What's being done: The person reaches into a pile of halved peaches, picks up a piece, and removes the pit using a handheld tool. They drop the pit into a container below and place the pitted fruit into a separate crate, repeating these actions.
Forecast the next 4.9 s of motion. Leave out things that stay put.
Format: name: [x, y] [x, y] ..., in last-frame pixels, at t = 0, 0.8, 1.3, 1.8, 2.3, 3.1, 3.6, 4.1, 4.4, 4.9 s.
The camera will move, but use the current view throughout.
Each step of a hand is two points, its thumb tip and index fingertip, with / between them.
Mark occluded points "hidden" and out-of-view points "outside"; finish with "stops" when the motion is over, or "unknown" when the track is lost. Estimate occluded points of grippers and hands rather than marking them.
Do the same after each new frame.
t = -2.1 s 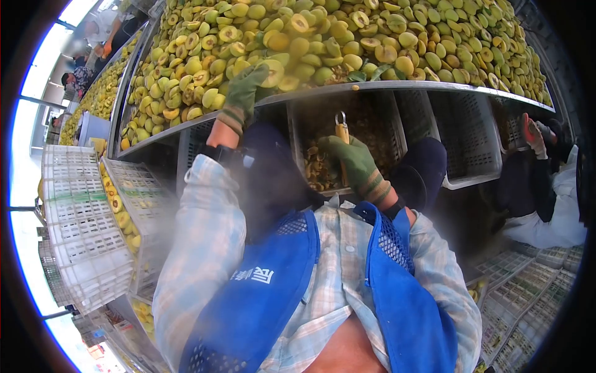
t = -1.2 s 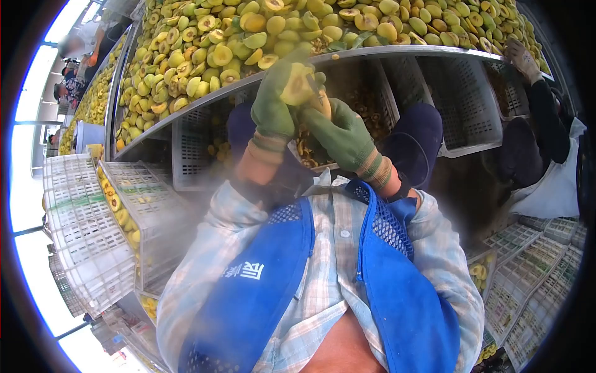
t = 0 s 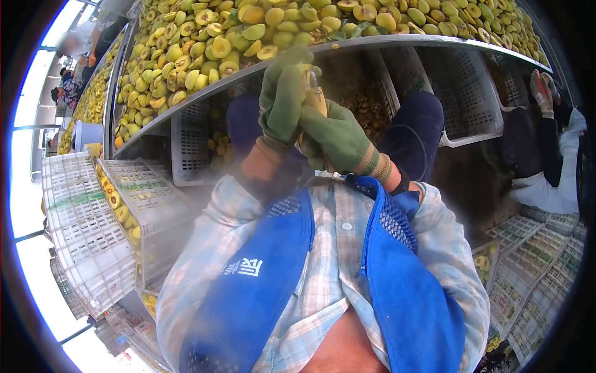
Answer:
wooden-handled pitting tool: [318, 104] [315, 109] [314, 109] [314, 116] [315, 120] [310, 127] [308, 127] [303, 121] stops
yellow-green peach half: [304, 80] [304, 85] [302, 87] [304, 98] [308, 100] [305, 105] [301, 107] [296, 102] [298, 102] [292, 103]
left hand: [288, 71]/[299, 51] [291, 71]/[303, 61] [287, 79]/[298, 59] [292, 78]/[306, 68] [293, 83]/[306, 73] [291, 89]/[303, 78] [291, 85]/[305, 78] [281, 83]/[296, 74] [282, 86]/[295, 76] [276, 86]/[292, 76]
right hand: [301, 111]/[300, 124] [301, 124]/[310, 124] [296, 120]/[305, 121] [305, 132]/[317, 128] [305, 136]/[314, 137] [300, 144]/[310, 142] [300, 146]/[307, 142] [294, 143]/[301, 133] [295, 148]/[303, 145] [299, 144]/[300, 130]

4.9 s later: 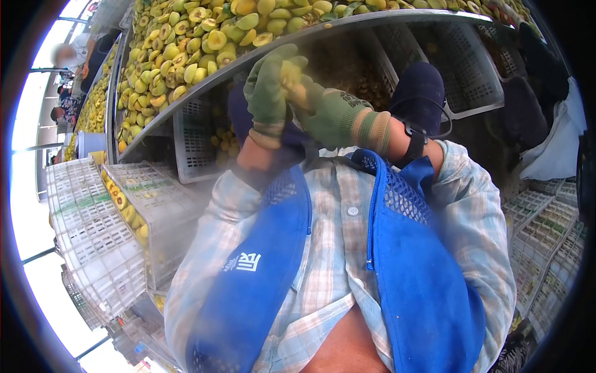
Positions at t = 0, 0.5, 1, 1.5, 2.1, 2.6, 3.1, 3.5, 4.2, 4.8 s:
yellow-green peach half: [291, 76] [291, 80] [295, 88] [283, 81] [292, 86] [293, 93] [294, 90] [293, 94] [289, 85] [291, 84]
left hand: [273, 60]/[288, 51] [284, 58]/[301, 54] [287, 67]/[304, 64] [269, 58]/[291, 48] [279, 66]/[294, 59] [292, 77]/[307, 73] [284, 73]/[301, 67] [292, 78]/[308, 74] [277, 65]/[300, 60] [286, 67]/[300, 62]
right hand: [301, 115]/[301, 103] [305, 113]/[312, 100] [306, 125]/[314, 112] [292, 109]/[296, 115] [293, 112]/[301, 123] [295, 120]/[304, 128] [295, 120]/[305, 130] [298, 123]/[307, 129] [291, 109]/[297, 120] [292, 110]/[300, 124]

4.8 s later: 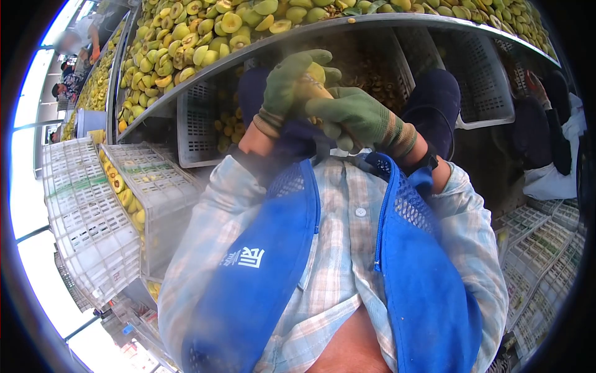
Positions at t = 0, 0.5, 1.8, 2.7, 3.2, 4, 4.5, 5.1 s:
wooden-handled pitting tool: [321, 94] [319, 95] [323, 92] [347, 60] [348, 82] [331, 36] [329, 63] [329, 84]
yellow-green peach half: [313, 77] [313, 78] [316, 71] [289, 50] hidden hidden hidden hidden
yellow-green peach half: hidden hidden hidden hidden hidden [299, 51] [287, 57] [305, 66]
left hand: [310, 59]/[324, 55] [306, 60]/[323, 57] [304, 53]/[320, 47] [266, 39]/[289, 29] [194, 68]/[192, 64] [291, 34]/[300, 27] [260, 42]/[286, 22] [298, 55]/[306, 35]
right hand: [315, 106]/[321, 121] [312, 108]/[316, 121] [316, 99]/[307, 112] [343, 55]/[323, 63] [340, 76]/[329, 86] [315, 40]/[311, 43] [314, 72]/[308, 79] [313, 95]/[317, 96]

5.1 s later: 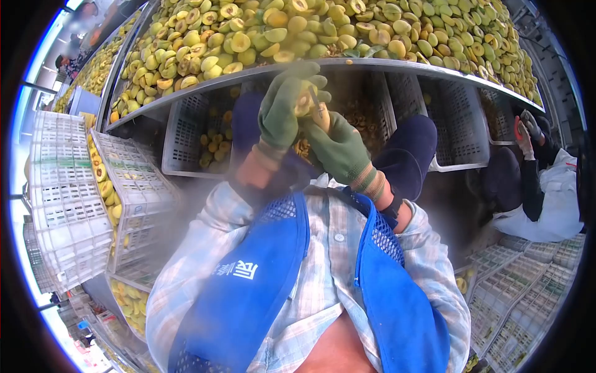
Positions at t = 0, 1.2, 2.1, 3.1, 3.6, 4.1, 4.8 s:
wooden-handled pitting tool: [321, 117] [318, 130] [315, 131] [313, 121] [323, 103] [340, 114] [343, 102]
yellow-green peach half: [304, 99] [308, 111] [308, 114] [304, 105] [315, 93] hidden hidden
left hand: [300, 88]/[310, 71] [307, 94]/[321, 88] [306, 94]/[321, 97] [298, 80]/[319, 83] [303, 70]/[319, 69] [240, 69]/[232, 59] [294, 42]/[289, 37]
right hand: [307, 126]/[308, 127] [306, 141]/[311, 135] [307, 147]/[314, 143] [307, 132]/[299, 147] [330, 106]/[312, 114] [333, 108]/[320, 118] [333, 102]/[322, 108]

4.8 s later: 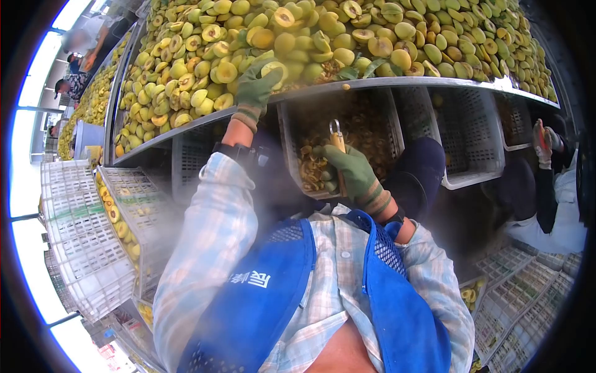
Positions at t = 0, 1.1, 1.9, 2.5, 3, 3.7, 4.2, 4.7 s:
wooden-handled pitting tool: [338, 146] [325, 172] [317, 185] [341, 173] [344, 162] [344, 145] [318, 149] [318, 173]
yellow peach half: [274, 74] [311, 157] [309, 161] [316, 155] hidden hidden hidden hidden
yellow-green peach half: [263, 78] [263, 78] [263, 78] [263, 78] [263, 78] [266, 67] [292, 139] [298, 155]
left hand: [280, 71]/[275, 63] [289, 129]/[318, 122] [289, 133]/[317, 128] [298, 121]/[321, 114] [210, 108]/[203, 101] [277, 76]/[253, 50] [269, 125]/[285, 94] [269, 131]/[292, 109]
right hand: [326, 149]/[316, 153] [310, 183]/[315, 178] [306, 198]/[307, 201] [340, 178]/[315, 197] [334, 163]/[327, 171] [332, 147]/[327, 154] [301, 155]/[298, 156] [304, 186]/[306, 183]

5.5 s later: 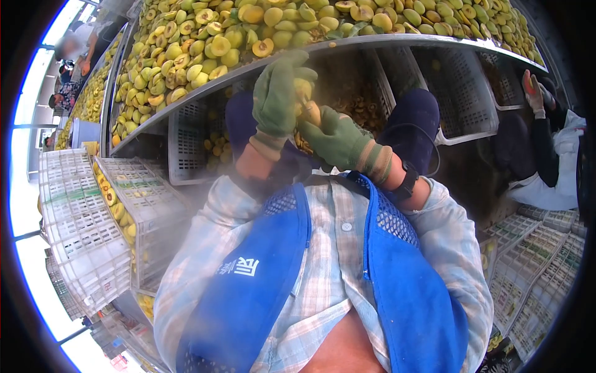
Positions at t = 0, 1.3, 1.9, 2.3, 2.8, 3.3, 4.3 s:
wooden-handled pitting tool: [312, 114] [323, 110] [314, 115] [309, 113] [317, 97] [327, 104] [301, 71]
yellow-green peach half: [301, 93] [308, 95] [304, 102] [304, 102] [312, 82] hidden hidden
orange-yellow peach half: [264, 47] [264, 47] [264, 47] [264, 47] [264, 47] [264, 47] [285, 60]
left hand: [288, 66]/[303, 59] [296, 68]/[319, 65] [290, 74]/[314, 77] [296, 79]/[314, 80] [295, 62]/[308, 58] [215, 73]/[211, 71] [273, 40]/[293, 40]
right hand: [301, 130]/[309, 132] [319, 114]/[303, 137] [313, 123]/[298, 144] [309, 119]/[294, 143] [322, 93]/[299, 101] [322, 93]/[303, 104] [291, 74]/[286, 84]

